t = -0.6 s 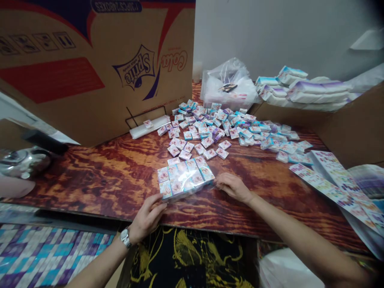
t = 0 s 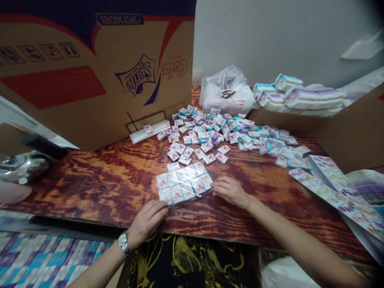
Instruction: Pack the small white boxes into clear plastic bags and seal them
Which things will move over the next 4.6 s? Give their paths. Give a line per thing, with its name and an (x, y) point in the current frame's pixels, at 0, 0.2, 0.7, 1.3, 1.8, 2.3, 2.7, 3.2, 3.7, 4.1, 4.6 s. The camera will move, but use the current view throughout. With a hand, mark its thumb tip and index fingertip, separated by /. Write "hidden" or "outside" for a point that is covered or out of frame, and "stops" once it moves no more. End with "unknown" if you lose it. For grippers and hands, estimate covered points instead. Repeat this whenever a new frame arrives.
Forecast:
clear plastic bag packed with small white boxes: (184, 184) (184, 184) (183, 182) (184, 178) (185, 179) (186, 178) (183, 178) (170, 181) (176, 180) (188, 182) (188, 182)
left hand: (160, 215)/(169, 211) (161, 215)/(169, 210) (161, 203)/(164, 204) (160, 189)/(157, 195) (160, 183)/(157, 194) (158, 184)/(159, 185) (164, 188)/(158, 177) unknown
right hand: (215, 192)/(212, 192) (214, 190)/(210, 189) (213, 179)/(212, 183) (209, 173)/(212, 178) (209, 169)/(211, 176) (208, 171)/(211, 176) (206, 176)/(206, 165) (200, 191)/(212, 176) outside/(375, 270) outside outside

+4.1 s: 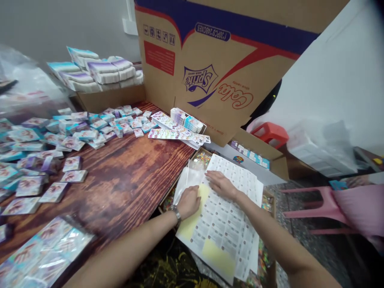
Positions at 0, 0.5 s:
left hand: (200, 199)/(200, 190) (204, 183)/(201, 181)

